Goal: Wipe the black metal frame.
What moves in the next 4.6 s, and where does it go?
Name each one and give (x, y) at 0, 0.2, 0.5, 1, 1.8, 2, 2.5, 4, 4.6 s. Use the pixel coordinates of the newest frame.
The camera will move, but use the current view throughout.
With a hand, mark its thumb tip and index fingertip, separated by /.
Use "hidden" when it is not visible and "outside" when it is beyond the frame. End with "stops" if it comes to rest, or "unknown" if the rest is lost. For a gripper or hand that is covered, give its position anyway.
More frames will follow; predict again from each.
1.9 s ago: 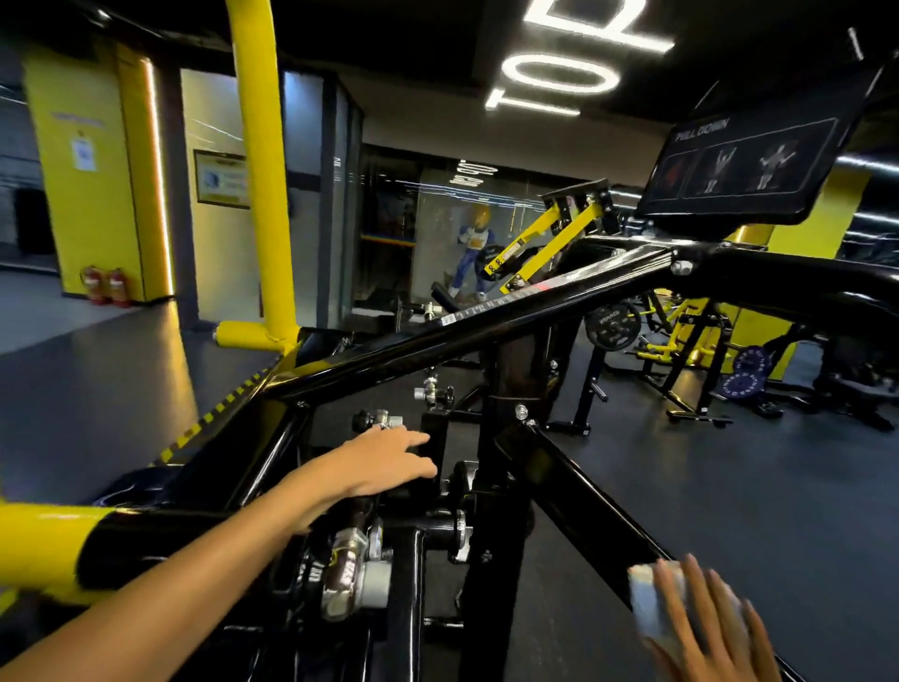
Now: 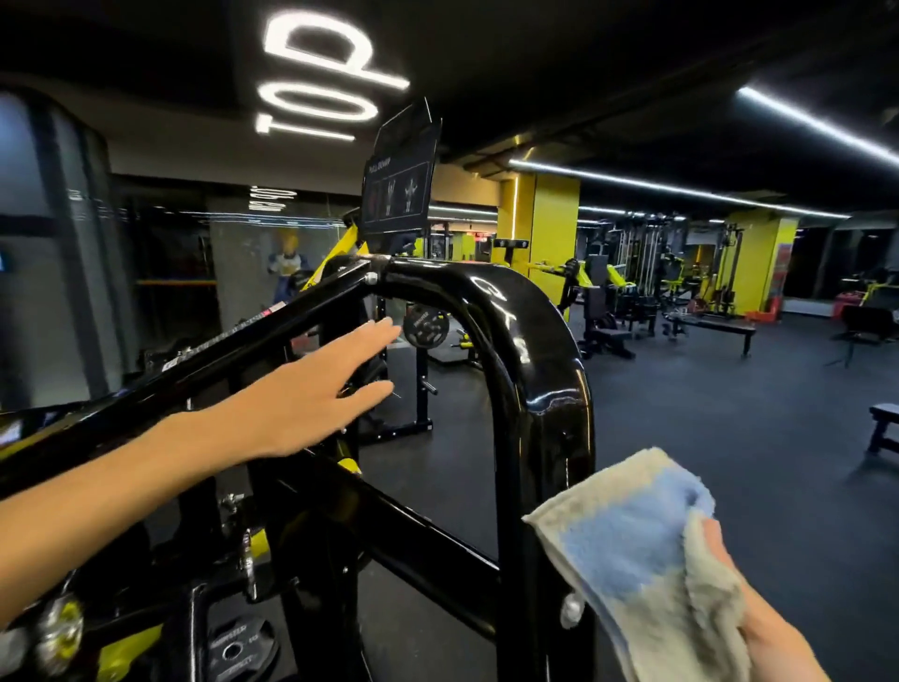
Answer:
blue and white cleaning cloth: hidden (724, 426) (529, 336) (453, 257) (505, 279) (526, 317) (565, 488) (552, 375) (576, 526)
left hand: (392, 386)/(404, 319) (488, 326)/(494, 269) (498, 290)/(495, 246) (452, 294)/(434, 250) (502, 232)/(497, 227) (500, 279)/(481, 250) (509, 313)/(482, 272) (530, 309)/(518, 267) (536, 312)/(527, 271)

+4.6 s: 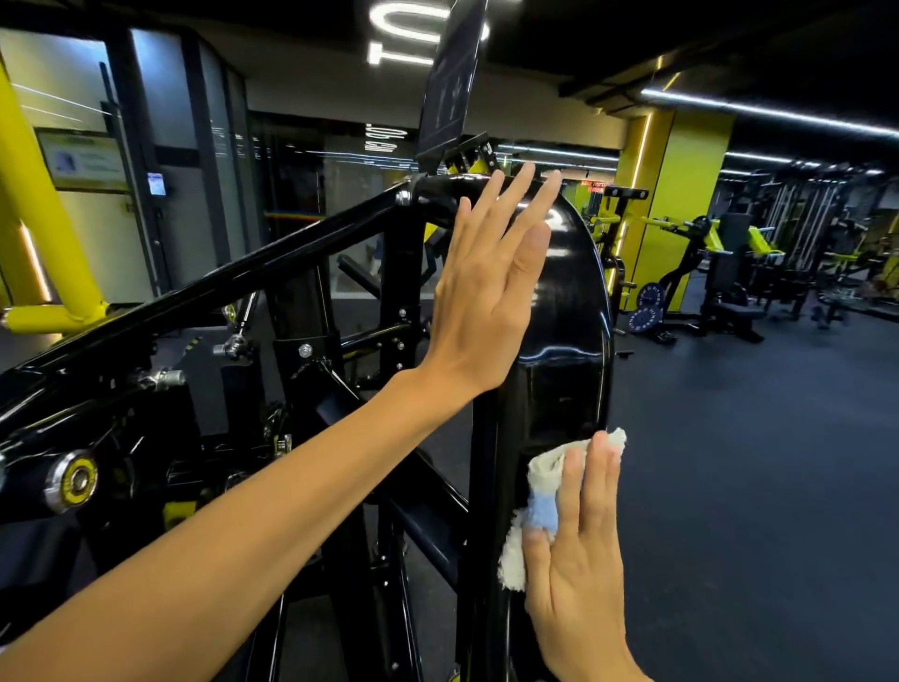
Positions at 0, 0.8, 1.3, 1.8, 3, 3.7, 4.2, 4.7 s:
blue and white cleaning cloth: (551, 506) (523, 541) (531, 352) (499, 537) (591, 562) (564, 667) (582, 435) (499, 602)
left hand: (535, 227)/(545, 177) (526, 246)/(541, 195) (467, 223)/(519, 192) (515, 334)/(505, 269) (514, 452)/(493, 384) (506, 457)/(490, 386) (485, 434)/(492, 367) (495, 398)/(494, 327)
right hand: (539, 507)/(579, 436) (490, 554)/(527, 486) (502, 354)/(554, 289) (476, 553)/(498, 486) (578, 548)/(569, 515) (559, 663)/(586, 603) (579, 434)/(627, 383) (477, 632)/(461, 574)

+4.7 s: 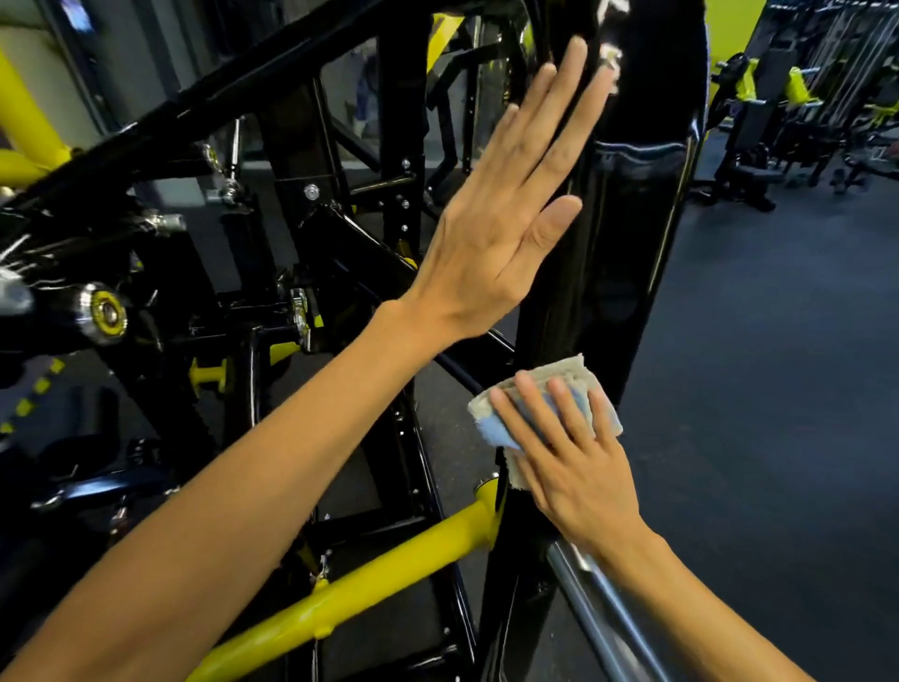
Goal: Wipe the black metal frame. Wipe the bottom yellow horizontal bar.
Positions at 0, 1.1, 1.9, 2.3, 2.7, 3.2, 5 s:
blue and white cleaning cloth: (541, 411) (501, 374) (344, 580) (456, 510) (371, 576) (441, 521) (428, 534)
left hand: (564, 191)/(564, 104) (313, 466)/(305, 411) (304, 623)/(315, 579) (281, 619)/(287, 581) (279, 606)/(285, 571) (276, 606)/(281, 573) (273, 606)/(284, 579)
right hand: (517, 437)/(507, 387) (470, 390)/(486, 335) (344, 579)/(357, 564) (440, 524)/(455, 500) (339, 585)/(349, 564) (429, 522)/(441, 525) (418, 532)/(425, 529)

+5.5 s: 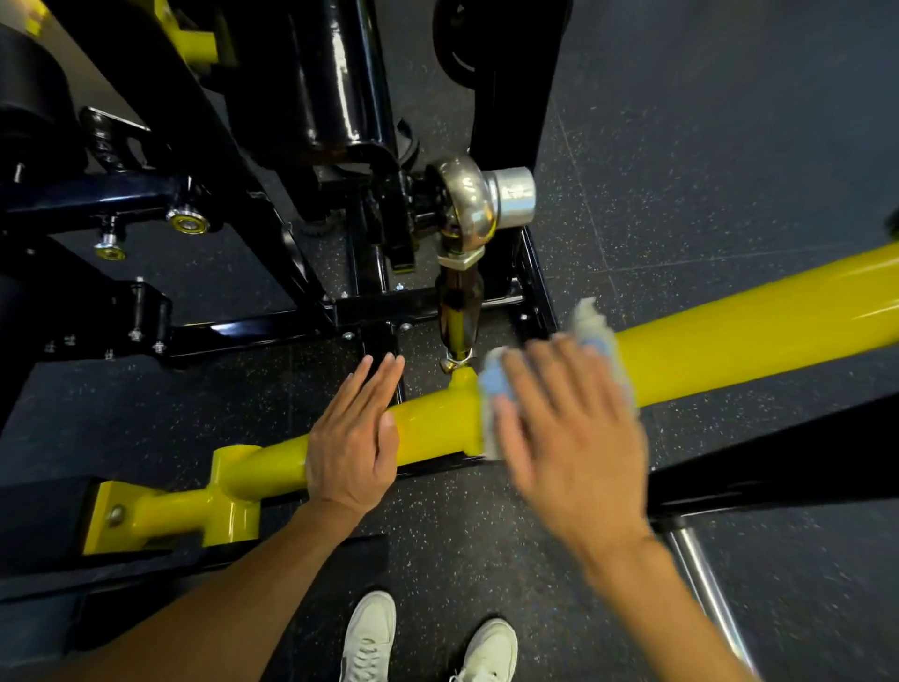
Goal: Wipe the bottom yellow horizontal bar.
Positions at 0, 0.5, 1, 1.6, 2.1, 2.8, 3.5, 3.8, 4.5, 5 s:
blue and white cleaning cloth: (555, 377) (681, 338) (626, 358) (569, 375) (471, 407) (299, 457) (261, 468) (242, 474) (234, 477) (343, 449)
left hand: (386, 401)/(393, 359) (386, 401)/(394, 361) (388, 399)/(396, 360) (387, 400)/(395, 365) (274, 457)/(252, 398) (115, 467)/(130, 417) (128, 475)/(146, 423) (120, 475)/(143, 422) (120, 475)/(142, 428) (122, 474)/(140, 429)
right hand: (506, 390)/(523, 353) (630, 345)/(642, 312) (579, 367)/(590, 322) (524, 389)/(541, 346) (424, 422)/(438, 378) (309, 482)/(242, 466) unknown

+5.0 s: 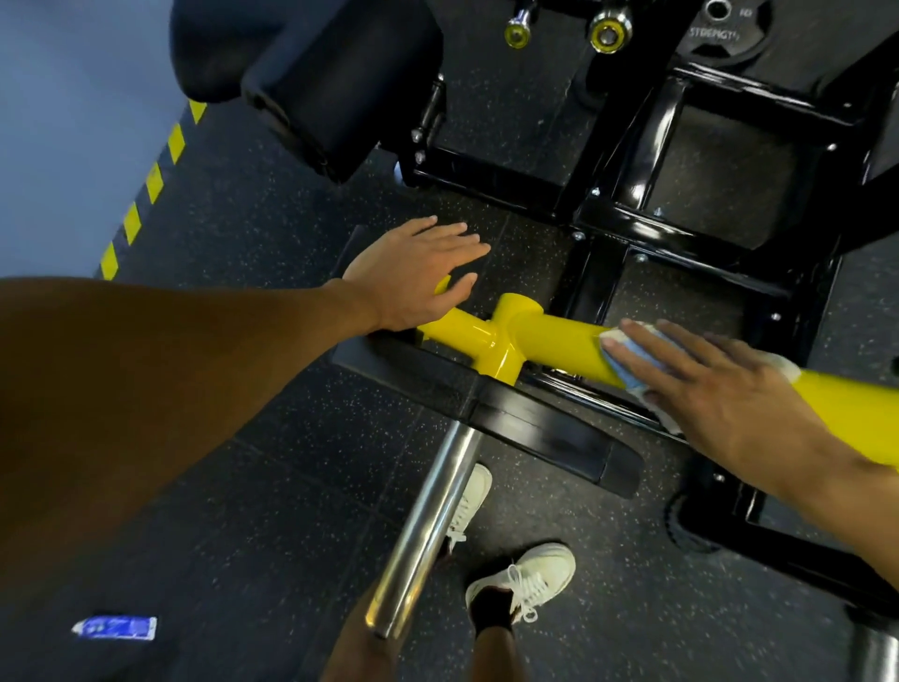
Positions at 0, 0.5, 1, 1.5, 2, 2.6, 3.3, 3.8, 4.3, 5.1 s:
blue and white cleaning cloth: (681, 373) (560, 340) (670, 368) (576, 342) (727, 381) (578, 339) (563, 333) (654, 358) (572, 339) (639, 355)
right hand: (662, 407)/(621, 342) (547, 368)/(515, 314) (658, 400)/(615, 334) (585, 382)/(533, 321) (721, 423)/(661, 343) (575, 386)/(536, 327) (540, 367)/(514, 307) (667, 406)/(605, 335) (556, 365)/(522, 305) (619, 402)/(588, 325)

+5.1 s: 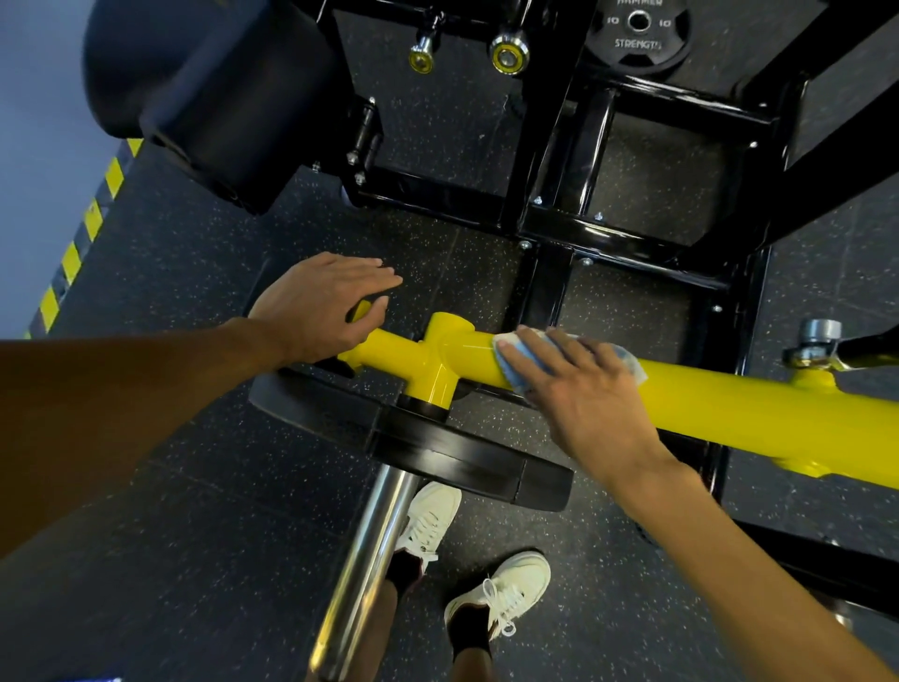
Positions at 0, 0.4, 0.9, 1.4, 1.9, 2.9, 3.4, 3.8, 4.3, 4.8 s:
blue and white cleaning cloth: (562, 366) (477, 344) (597, 376) (469, 341) (660, 394) (614, 379) outside outside outside outside
left hand: (384, 303)/(394, 279) (384, 305)/(393, 281) (382, 303)/(392, 281) (380, 305)/(390, 283) (380, 303)/(389, 282) (399, 315)/(407, 276) (773, 381)/(795, 330) (782, 379)/(765, 353) (774, 375)/(755, 357) (785, 375)/(751, 355)
right hand: (548, 413)/(511, 340) (469, 368)/(431, 316) (581, 421)/(543, 347) (460, 366)/(419, 322) (686, 436)/(599, 369) (612, 411)/(568, 357) outside outside outside outside

